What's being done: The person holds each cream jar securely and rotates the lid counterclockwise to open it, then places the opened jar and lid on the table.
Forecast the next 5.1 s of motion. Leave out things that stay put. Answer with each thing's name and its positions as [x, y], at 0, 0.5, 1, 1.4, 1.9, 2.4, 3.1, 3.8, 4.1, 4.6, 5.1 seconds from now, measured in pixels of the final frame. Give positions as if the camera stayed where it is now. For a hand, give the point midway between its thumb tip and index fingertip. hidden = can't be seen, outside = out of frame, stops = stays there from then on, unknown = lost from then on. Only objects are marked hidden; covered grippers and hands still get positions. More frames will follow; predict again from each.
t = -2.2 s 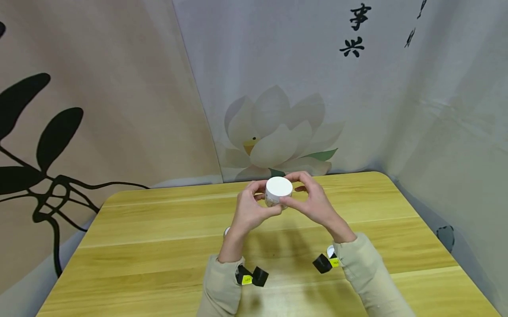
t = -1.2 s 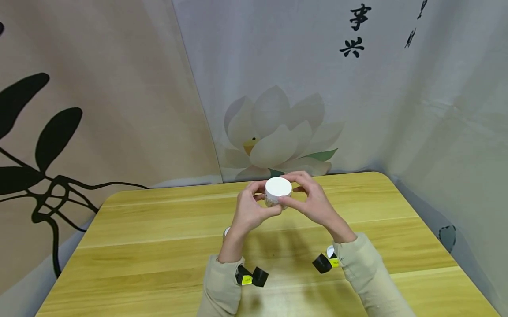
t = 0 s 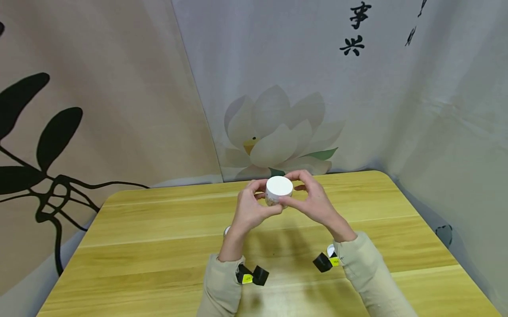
large white jar lid: [279, 187] [279, 187] [279, 187] [279, 187] [279, 187] [279, 188] [279, 187] [280, 185] [283, 183] [294, 185] [303, 193]
left hand: [273, 194] [274, 194] [273, 193] [273, 194] [274, 194] [273, 195] [273, 194] [272, 195] [273, 196] [268, 197] [262, 198]
right hand: [277, 190] [277, 187] [276, 187] [276, 190] [276, 190] [277, 187] [276, 189] [277, 187] [279, 185] [291, 188] [299, 197]

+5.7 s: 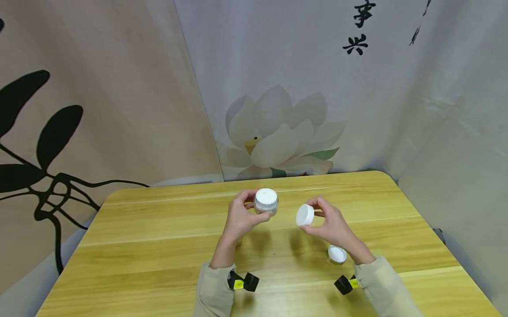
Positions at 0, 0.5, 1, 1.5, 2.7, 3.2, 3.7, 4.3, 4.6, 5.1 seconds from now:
frosted glass cream jar: [266, 202] [265, 211] [264, 213] [264, 212] [265, 214] [264, 213] [262, 218] [264, 232] [264, 233] [266, 237]
large white jar lid: [305, 216] [304, 223] [305, 228] [303, 233] [299, 244] stops
left hand: [261, 203] [260, 211] [259, 214] [259, 214] [259, 215] [259, 216] [257, 220] [260, 234] [260, 235] [261, 239]
right hand: [298, 216] [296, 222] [298, 229] [295, 234] [291, 247] stops

